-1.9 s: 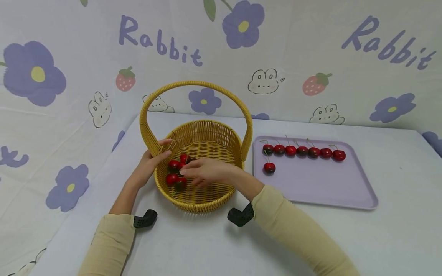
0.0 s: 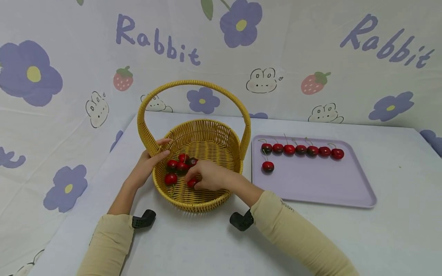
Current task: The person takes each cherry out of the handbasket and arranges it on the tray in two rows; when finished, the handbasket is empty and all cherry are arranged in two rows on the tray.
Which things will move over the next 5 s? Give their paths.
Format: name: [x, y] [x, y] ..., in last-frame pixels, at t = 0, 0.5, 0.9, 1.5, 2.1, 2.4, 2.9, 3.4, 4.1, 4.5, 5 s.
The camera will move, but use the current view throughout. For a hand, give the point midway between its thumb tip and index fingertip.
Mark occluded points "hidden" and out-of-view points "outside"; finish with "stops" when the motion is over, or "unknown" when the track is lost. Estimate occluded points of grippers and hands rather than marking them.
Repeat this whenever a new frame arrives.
red cherry: [193, 183] [194, 183] [190, 178] [196, 169] [212, 164] [222, 165] [241, 168] [267, 161] [284, 153] [285, 160] [283, 166]
right hand: [197, 182] [196, 182] [193, 176] [199, 166] [215, 161] [225, 161] [243, 166] [266, 159] [282, 152] [283, 158] [281, 163]

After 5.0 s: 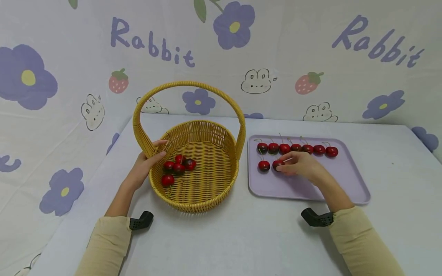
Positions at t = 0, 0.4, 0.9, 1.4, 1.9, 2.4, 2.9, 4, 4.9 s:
right hand: [277, 163] [275, 163] [274, 162] [275, 161] [276, 159] [286, 150] [280, 151] [223, 159] [201, 149]

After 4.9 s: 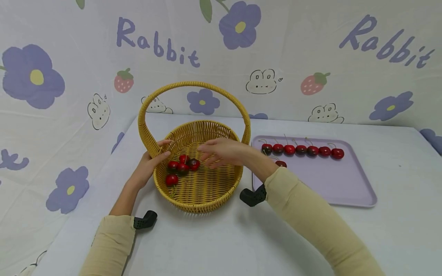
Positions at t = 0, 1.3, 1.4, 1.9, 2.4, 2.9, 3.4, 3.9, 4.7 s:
red cherry: [194, 165] [187, 173] [184, 177] [182, 185] [185, 179] [193, 172] [203, 165] [224, 167] [277, 164]
right hand: [205, 149] [193, 161] [192, 165] [186, 177] [187, 175] [197, 169] [207, 162] [226, 163] [274, 160]

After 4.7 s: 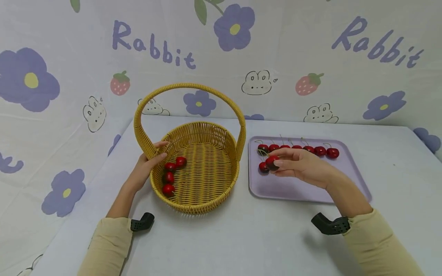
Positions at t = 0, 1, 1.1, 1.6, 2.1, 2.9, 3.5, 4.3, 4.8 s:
red cherry: [273, 163] [292, 166] [292, 167] [290, 167] stops
right hand: [270, 159] [289, 162] [288, 162] [287, 161] [286, 162] [288, 161] [287, 161] [288, 160] [296, 150]

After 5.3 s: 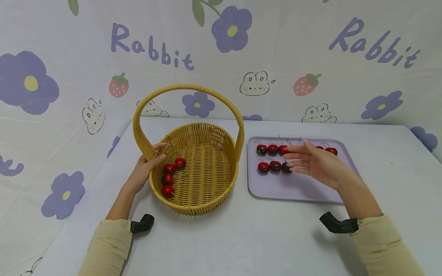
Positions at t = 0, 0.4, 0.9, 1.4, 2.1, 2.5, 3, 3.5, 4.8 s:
red cherry: [168, 192] [168, 192] [168, 192] [168, 192] [168, 192] [168, 192] [169, 189] [181, 177] [219, 168]
right hand: [291, 146] [266, 150] [229, 157] [202, 161] [181, 175] [177, 180] [175, 184] [185, 174] [219, 163]

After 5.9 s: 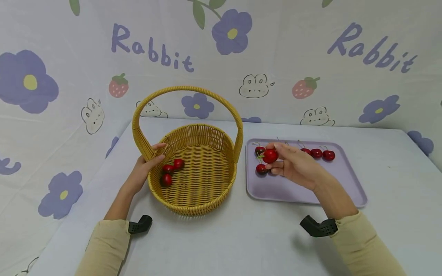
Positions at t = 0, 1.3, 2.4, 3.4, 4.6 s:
red cherry: [270, 156] [306, 157] [301, 170] [297, 170] [297, 170]
right hand: [269, 147] [302, 152] [295, 164] [295, 163] [293, 148]

